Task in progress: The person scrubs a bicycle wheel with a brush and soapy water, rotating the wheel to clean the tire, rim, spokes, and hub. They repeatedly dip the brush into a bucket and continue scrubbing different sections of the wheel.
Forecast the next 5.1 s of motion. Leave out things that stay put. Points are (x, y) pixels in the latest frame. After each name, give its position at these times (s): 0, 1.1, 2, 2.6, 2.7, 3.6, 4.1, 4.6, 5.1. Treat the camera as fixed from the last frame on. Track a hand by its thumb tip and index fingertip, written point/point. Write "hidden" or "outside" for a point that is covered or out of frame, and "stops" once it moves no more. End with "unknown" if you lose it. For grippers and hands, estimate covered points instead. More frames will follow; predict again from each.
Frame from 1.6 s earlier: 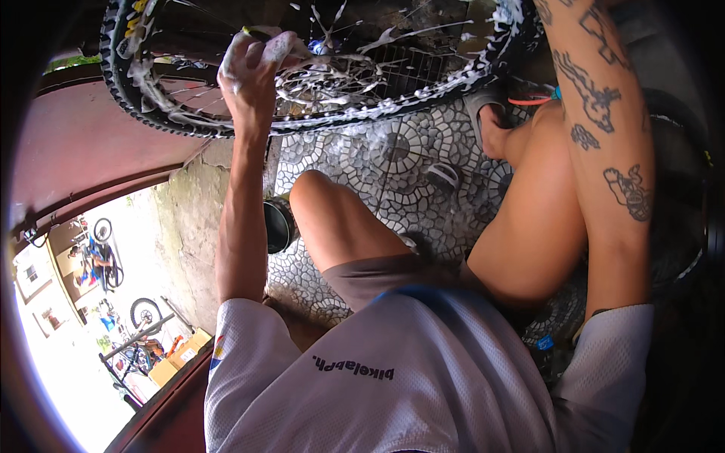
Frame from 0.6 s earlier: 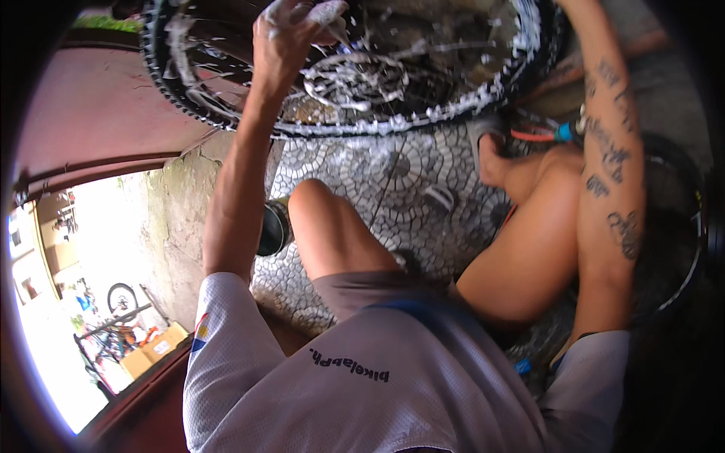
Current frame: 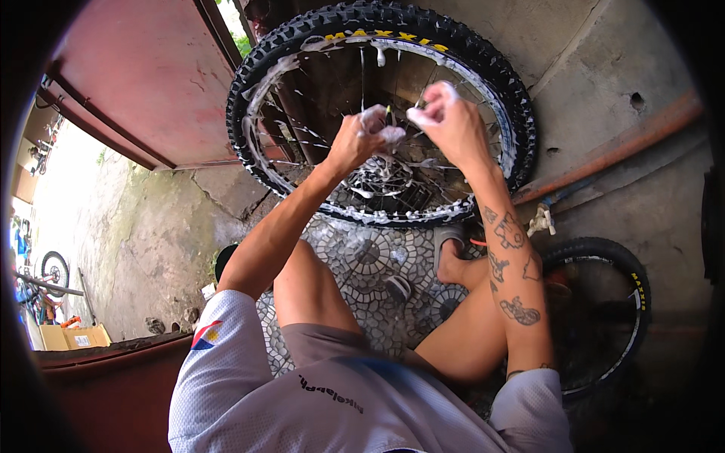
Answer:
green and white toothbrush: (389, 122) (353, 118) (351, 117) (356, 122) (357, 122) (338, 101) (329, 110) (319, 115) (246, 165)
left hand: (398, 127)/(383, 122) (366, 122)/(357, 121) (361, 117)/(351, 117) (369, 127)/(362, 129) (371, 126)/(362, 128) (332, 88)/(324, 91) (312, 101)/(305, 102) (299, 106)/(291, 107) (238, 156)/(238, 160)
right hand: (419, 118)/(430, 107) (428, 113)/(433, 120) (417, 99)/(435, 90) (442, 119)/(450, 142) (441, 118)/(449, 140) (395, 158)/(415, 152) (398, 126)/(395, 121) (401, 120)/(406, 126) (391, 184)/(399, 187)

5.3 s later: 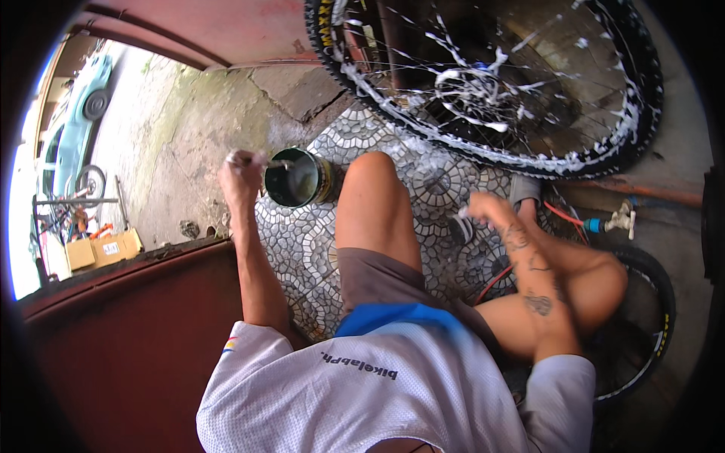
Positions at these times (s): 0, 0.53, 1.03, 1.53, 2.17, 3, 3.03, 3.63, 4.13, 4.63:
green and white toothbrush: (261, 163) (294, 184) (382, 145) (437, 159) (449, 160) (455, 159) (457, 158) (418, 128) (413, 148) (413, 150)
hand scrub brush with dark bristles: (460, 229) (447, 201) (422, 135) (487, 140) (507, 145) (525, 147) (513, 148) (470, 190) (445, 237) (445, 237)
left hand: (265, 153)/(259, 162) (298, 180)/(297, 181) (364, 171)/(368, 158) (415, 180)/(423, 161) (425, 177)/(435, 164) (436, 175)/(442, 164) (438, 178)/(444, 166) (394, 136)/(406, 153) (402, 155)/(413, 167) (403, 158)/(415, 169)
right hand: (461, 213)/(474, 210) (441, 188)/(453, 195) (469, 93)/(448, 98) (519, 118)/(505, 121) (529, 124)/(517, 125) (546, 135)/(532, 135) (548, 137)/(533, 136) (473, 168)/(474, 179) (470, 66)/(467, 59) (480, 74)/(473, 64)

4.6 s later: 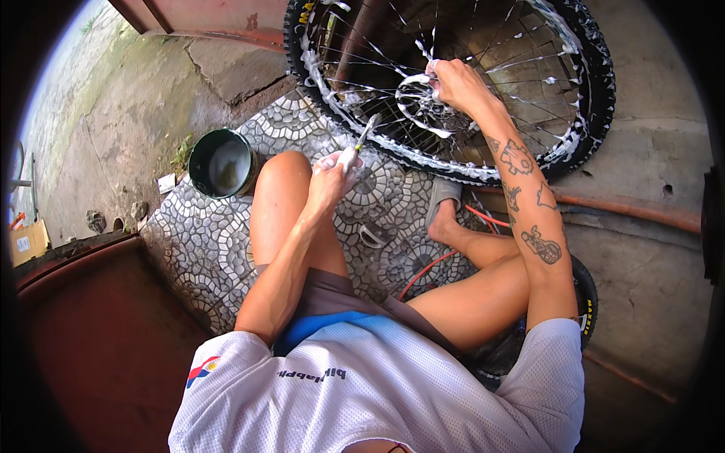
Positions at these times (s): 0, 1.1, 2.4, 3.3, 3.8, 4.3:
green and white toothbrush: (359, 145) (362, 149) (366, 153) (390, 157) outside outside
left hand: (347, 152)/(358, 165) (357, 150)/(362, 167) (357, 165)/(364, 170) (372, 170)/(381, 162) outside outside
right hand: (439, 84)/(434, 74) (445, 61)/(447, 51) (456, 85)/(457, 78) (431, 134)/(424, 128) (566, 27)/(595, 28) (554, 24)/(592, 26)

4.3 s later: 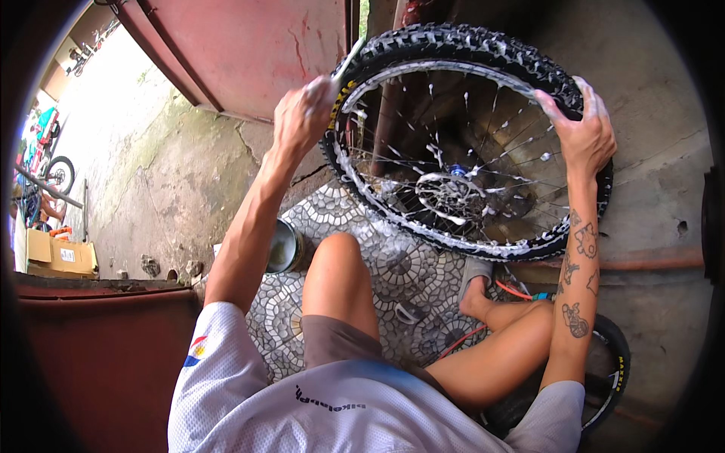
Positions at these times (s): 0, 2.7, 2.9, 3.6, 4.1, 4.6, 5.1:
green and white toothbrush: (343, 68) (281, 252) (288, 184) (310, 108) (309, 99) (315, 87) (319, 77)
left hand: (339, 76)/(336, 85) (278, 248)/(277, 250) (276, 195)/(277, 195) (315, 105)/(316, 94) (310, 110)/(311, 97) stops

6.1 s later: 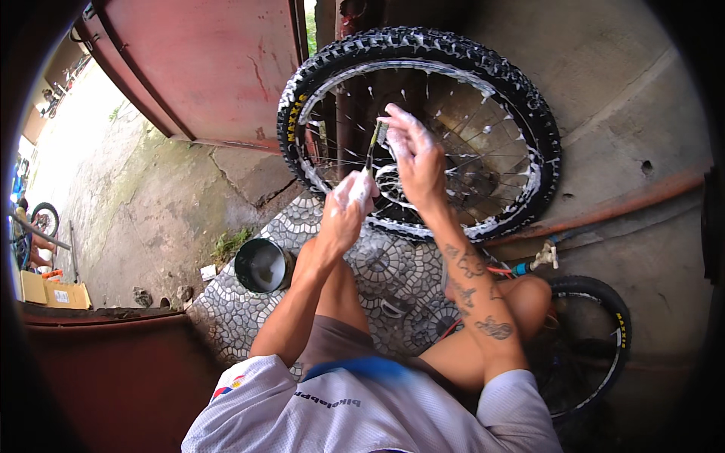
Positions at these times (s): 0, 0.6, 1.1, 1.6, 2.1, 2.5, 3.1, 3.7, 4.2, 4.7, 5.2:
soapy bicycle wheel with black Maxxis tire: (419, 138) (419, 138) (419, 138) (419, 138) (414, 147) (411, 145) (417, 141) (423, 135) (433, 140) (436, 138) (438, 145)
green and white toothbrush: (370, 156) (380, 190) (284, 210) (291, 146) (306, 69) (322, 56) (312, 63) (299, 73) (335, 40) (275, 85) (420, 168)
left hand: (363, 182)/(368, 197) (378, 208)/(373, 209) (289, 222)/(286, 230) (274, 259)/(274, 261) (290, 88)/(288, 86) (308, 82)/(304, 80) (298, 81)/(295, 85) (301, 80)/(297, 80) (308, 66)/(305, 65) (283, 95)/(278, 107) (413, 181)/(408, 205)
right hand: (395, 133)/(392, 112) (395, 172)/(388, 150) (427, 154)/(426, 159) (436, 161)/(435, 141) (496, 89)/(523, 69) (495, 91)/(526, 73) (496, 89)/(527, 72) (496, 89)/(527, 71) (495, 90)/(531, 77) (498, 86)/(533, 74) (443, 138)/(436, 127)

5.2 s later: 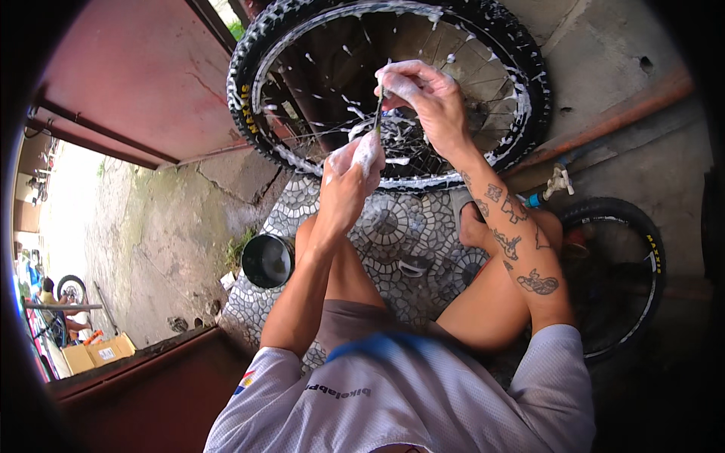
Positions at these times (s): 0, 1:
soapy bicycle wheel with black Maxxis tire: (389, 91) (382, 105)
green and white toothbrush: (377, 122) (264, 271)
left hand: (372, 139)/(377, 166) (267, 266)/(265, 269)
right hand: (391, 81)/(382, 72) (508, 22)/(523, 9)

